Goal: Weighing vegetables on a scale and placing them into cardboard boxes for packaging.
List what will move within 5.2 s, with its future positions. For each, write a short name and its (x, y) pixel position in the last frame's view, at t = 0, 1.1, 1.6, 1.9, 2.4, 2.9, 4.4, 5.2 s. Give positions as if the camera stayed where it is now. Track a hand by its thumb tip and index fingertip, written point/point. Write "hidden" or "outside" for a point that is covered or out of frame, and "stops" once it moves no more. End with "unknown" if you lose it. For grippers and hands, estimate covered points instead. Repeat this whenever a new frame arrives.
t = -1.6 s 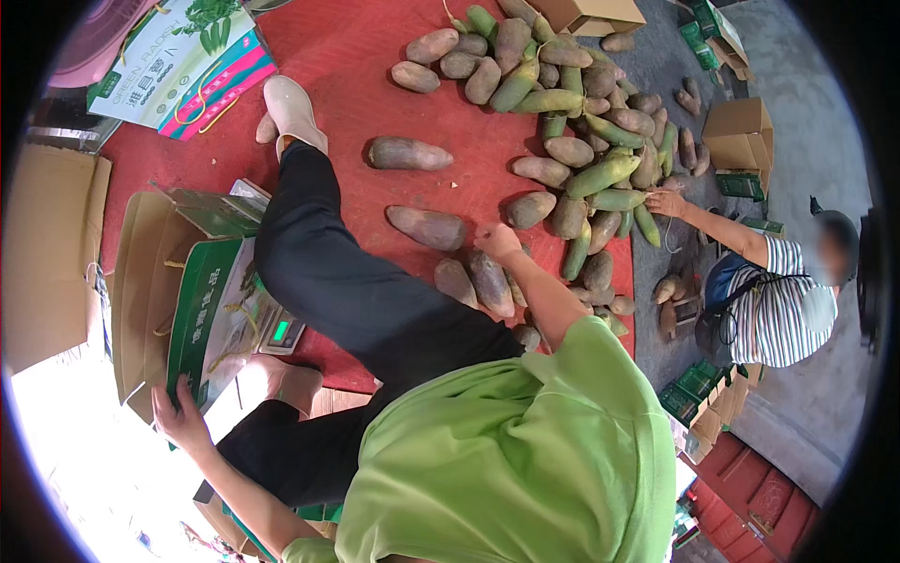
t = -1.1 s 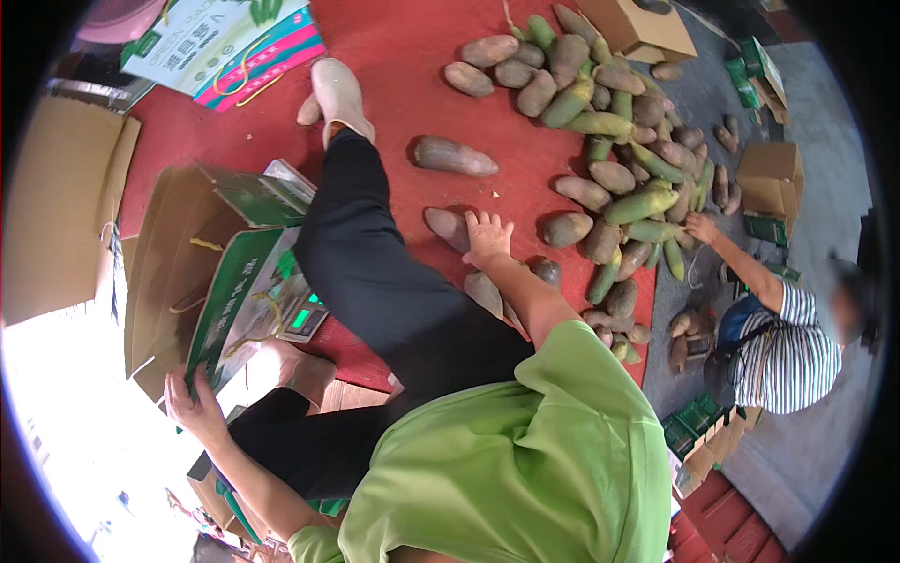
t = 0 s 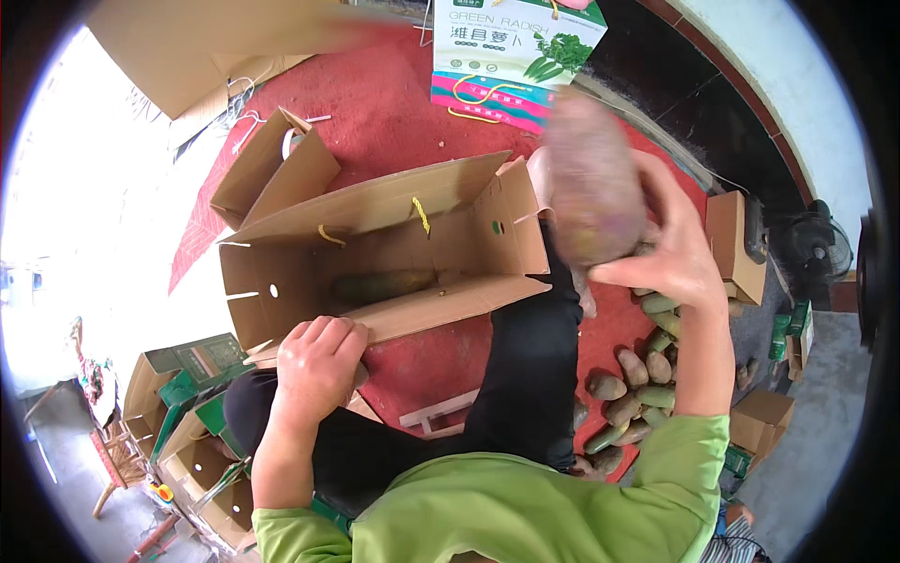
green printed cardboard box with yellow handles: (382, 256) (374, 239) (408, 244) (400, 245) (399, 245) (400, 239) (364, 261) (400, 260)
long purple-brown radish: (591, 180) hidden hidden hidden hidden hidden hidden (498, 266)
stubby brown radish: (608, 386) (608, 386) (608, 386) (608, 386) (608, 386) (608, 386) (407, 238) (418, 259)
left hand: (360, 341)/(358, 334) (337, 314)/(335, 310) (324, 293)/(316, 287) (312, 283)/(303, 272) (313, 287)/(301, 272) (312, 293)/(297, 272) (395, 354)/(385, 322) (369, 336)/(363, 304)
right hand: (597, 275)/(606, 163) (377, 196)/(373, 163) (569, 345)/(569, 340) (572, 387)/(571, 387) (571, 346)/(572, 343) (601, 388)/(602, 403) (459, 272)/(442, 197) (492, 189)/(482, 149)

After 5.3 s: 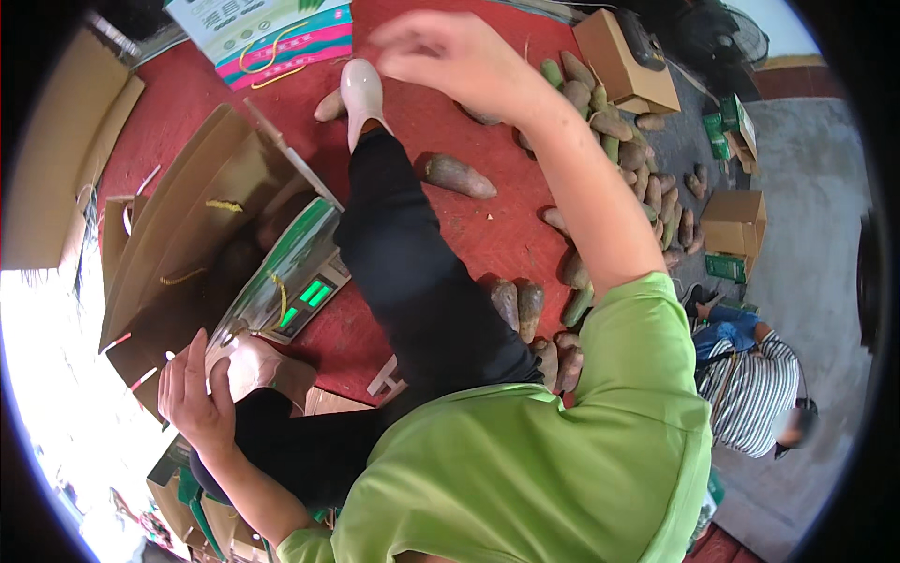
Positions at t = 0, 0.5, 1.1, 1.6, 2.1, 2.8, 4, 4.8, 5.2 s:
green printed cardboard box with yellow handles: (225, 253) (234, 247) (229, 253) (227, 248) (225, 252) (223, 254) (223, 249) (198, 256) (190, 276)
tapered grey-purple radish: (460, 176) (460, 176) (457, 177) (447, 217) (444, 243) (443, 244) (458, 221) stops
green radish with yellowish tip: (565, 142) (565, 142) (565, 142) (565, 142) (565, 142) (565, 142) (564, 144) (501, 131) (253, 103)
left hand: (222, 358)/(200, 333) (164, 364)/(156, 338) (159, 366)/(152, 340) (158, 377)/(148, 345) (153, 380)/(143, 349) (150, 376)/(141, 344) (120, 356)/(132, 342) (245, 369)/(207, 349) (259, 382)/(216, 352)
right hand: (384, 79)/(378, 56) (484, 251)/(485, 243) (463, 202)/(476, 173) (472, 239)/(482, 211) (472, 257)/(469, 230) (475, 252)/(469, 243) (542, 149)/(547, 159) (518, 149)/(506, 147) (359, 147)/(324, 82)

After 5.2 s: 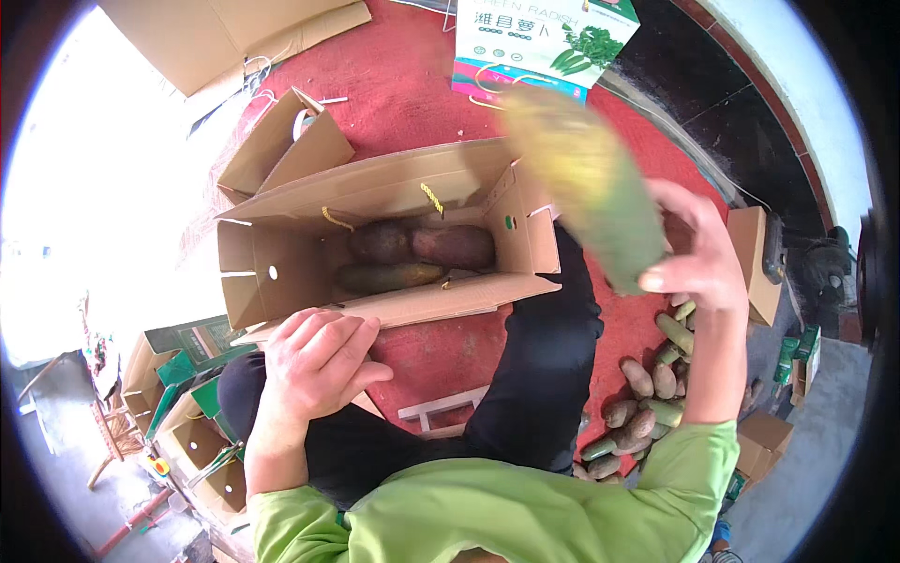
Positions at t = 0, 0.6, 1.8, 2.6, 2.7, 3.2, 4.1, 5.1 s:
green printed cardboard box with yellow handles: (391, 242) (386, 239) (413, 240) (412, 230) (413, 230) (392, 244) (411, 244) (410, 236)
green radish with yellowish tip: (588, 183) (372, 261) hidden (385, 272) stops
oval brown radish: (662, 288) (662, 288) (662, 288) (600, 273) (602, 269) (613, 161) (446, 223) (446, 223)
left hand: (390, 373)/(373, 325) (387, 364)/(369, 318) (294, 301)/(285, 271) (368, 329)/(328, 279) (363, 324)/(326, 278) (343, 313)/(324, 281) (301, 289)/(311, 268) (287, 278)/(285, 255)
right hand: (642, 286)/(618, 198) (391, 282)/(402, 253) (596, 295)/(619, 293) (597, 278)/(603, 278) (603, 277)/(604, 274) (624, 243)/(624, 152) (621, 209)/(625, 176) (575, 329)/(576, 326)

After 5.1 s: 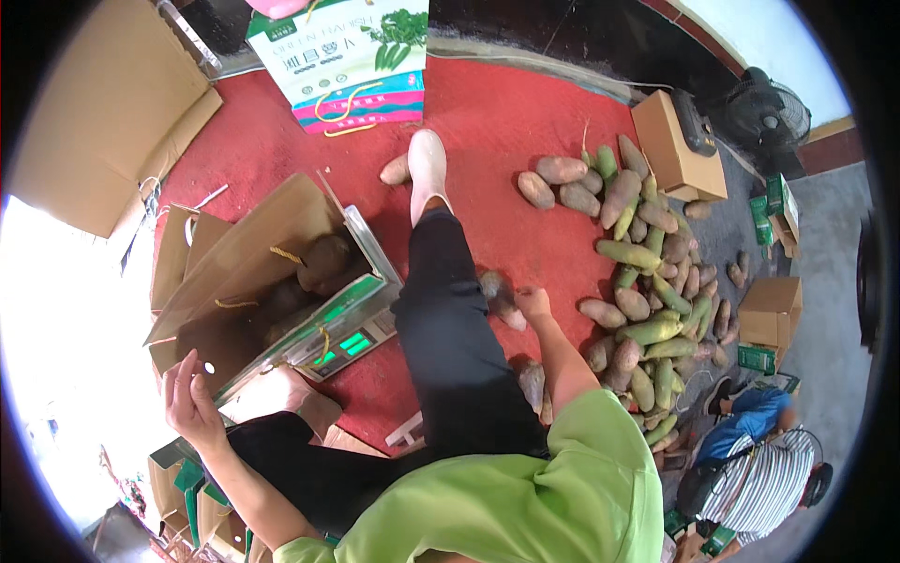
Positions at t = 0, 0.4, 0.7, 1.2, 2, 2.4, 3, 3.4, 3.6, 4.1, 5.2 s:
green printed cardboard box with yellow handles: (274, 296) (267, 289) (278, 298) (288, 302) (280, 298) (257, 297) (223, 333) (238, 320) (236, 321) (246, 313) (255, 320)
small pinkish-brown radish: (536, 190) (536, 190) (536, 190) (535, 190) (507, 217) (509, 200) (232, 285) (225, 331) (235, 328) (268, 317) (268, 317)
left hand: (195, 371)/(191, 354) (184, 376)/(182, 359) (172, 385)/(173, 365) (170, 390)/(164, 367) (183, 391)/(180, 373) (206, 400)/(195, 376) (223, 391)/(212, 377) (230, 386)/(221, 374) (231, 384)/(222, 372) (218, 377)/(211, 365) (182, 365)/(185, 353)
right hand: (517, 295)/(518, 291) (518, 282)/(520, 279) (524, 252)/(530, 244) (527, 216)/(550, 187) (504, 234)/(520, 207) (499, 212)/(517, 196) (261, 306)/(228, 251) (234, 336)/(214, 305) (221, 321)/(209, 291) (499, 236)/(499, 226) (430, 332)/(426, 322)

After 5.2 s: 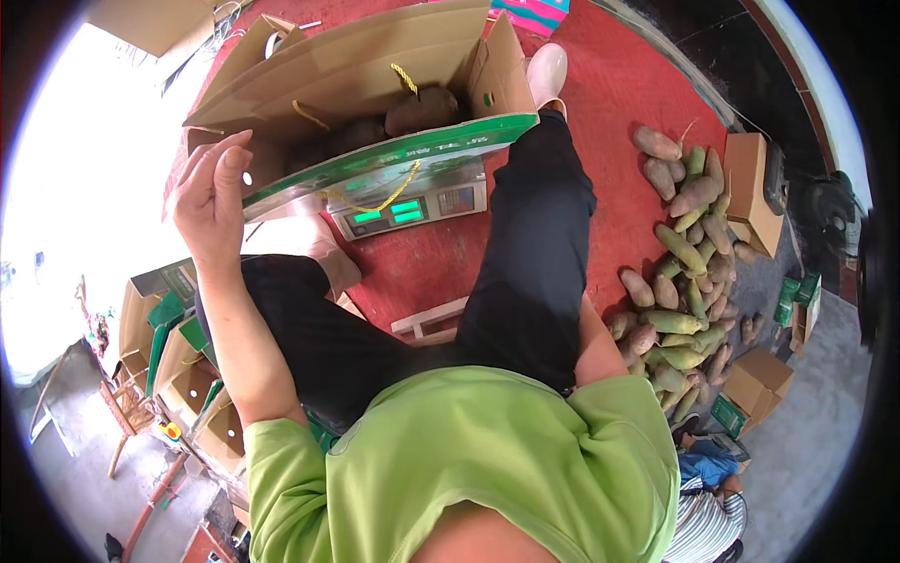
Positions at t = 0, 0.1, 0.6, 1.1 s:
left hand: (238, 141)/(245, 133) (242, 135)/(252, 124) (196, 158)/(217, 140) (195, 155)/(216, 139)
right hand: (488, 230)/(487, 219) (496, 227)/(496, 215) (532, 248)/(533, 243) (574, 260)/(575, 262)

